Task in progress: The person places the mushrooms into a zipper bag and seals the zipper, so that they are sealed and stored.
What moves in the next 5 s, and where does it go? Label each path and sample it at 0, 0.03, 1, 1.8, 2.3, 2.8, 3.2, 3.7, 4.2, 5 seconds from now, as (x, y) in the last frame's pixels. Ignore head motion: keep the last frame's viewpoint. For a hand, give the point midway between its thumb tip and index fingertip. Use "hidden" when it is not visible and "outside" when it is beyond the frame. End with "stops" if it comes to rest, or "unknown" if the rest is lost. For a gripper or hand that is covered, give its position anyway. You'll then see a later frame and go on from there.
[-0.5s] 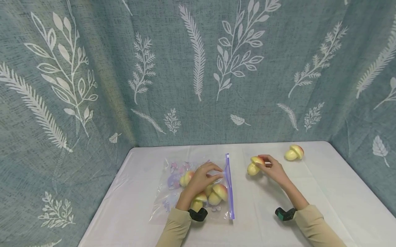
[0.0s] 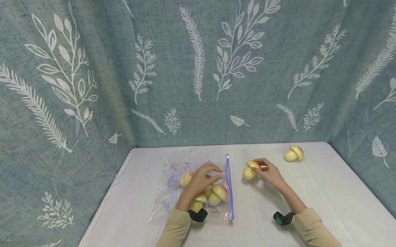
yellow toy mushroom with red cap: (251, 170) (251, 170) (246, 176) (241, 180) (238, 181) (234, 181) (233, 181) (232, 182) (230, 182) (226, 183)
right hand: (244, 162) (244, 163) (239, 168) (234, 172) (231, 173) (227, 175) (227, 175) (228, 174) (226, 175) (224, 177)

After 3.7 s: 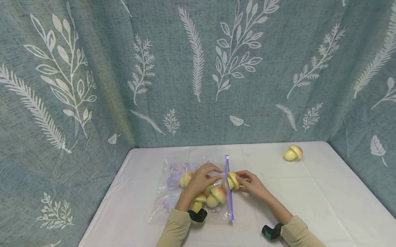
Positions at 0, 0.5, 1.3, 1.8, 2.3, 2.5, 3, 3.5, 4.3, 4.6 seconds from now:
yellow toy mushroom with red cap: (231, 182) (230, 182) (225, 183) (224, 183) (221, 183) stops
right hand: (227, 174) (225, 175) (223, 177) (223, 178) (222, 179) (221, 180) (224, 178) (228, 175) (238, 170) (241, 168)

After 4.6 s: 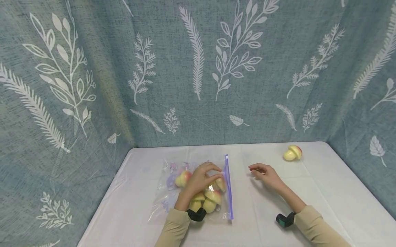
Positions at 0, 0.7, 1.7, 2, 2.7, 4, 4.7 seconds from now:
right hand: (241, 168) (252, 161) (262, 154) (265, 153) (274, 151) (286, 147) (286, 147)

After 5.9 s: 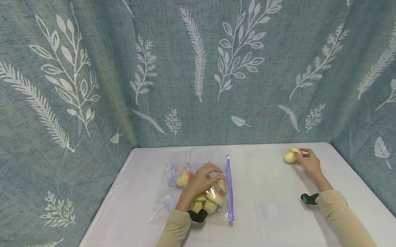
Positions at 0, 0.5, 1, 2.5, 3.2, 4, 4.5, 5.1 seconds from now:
yellow toy mushroom with red cap: (293, 156) (290, 156) (287, 155) (272, 156) (269, 158) (264, 160) (260, 160) (255, 163)
right hand: (288, 149) (285, 150) (282, 149) (267, 150) (264, 151) (259, 152) (255, 153) (249, 156)

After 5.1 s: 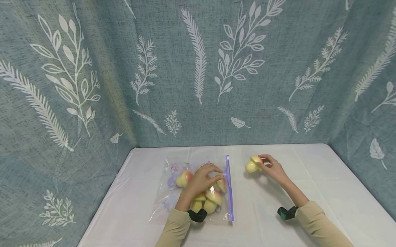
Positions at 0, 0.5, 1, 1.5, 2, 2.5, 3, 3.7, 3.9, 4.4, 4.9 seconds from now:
yellow toy mushroom with red cap: (254, 164) (250, 166) (247, 167) (244, 168) (240, 172) (238, 175) (236, 175) (234, 177) (234, 178) (232, 178) (231, 180)
right hand: (248, 157) (244, 160) (242, 161) (239, 163) (236, 166) (233, 169) (231, 170) (229, 171) stops

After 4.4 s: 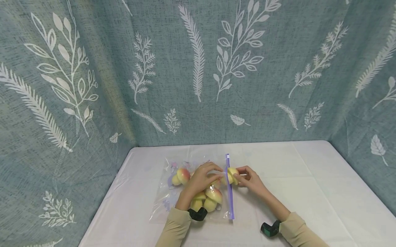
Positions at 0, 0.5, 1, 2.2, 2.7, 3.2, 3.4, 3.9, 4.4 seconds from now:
yellow toy mushroom with red cap: (232, 176) (231, 178) (227, 183) (224, 186) (223, 187) stops
right hand: (226, 171) (226, 171) (226, 173) (223, 180) stops

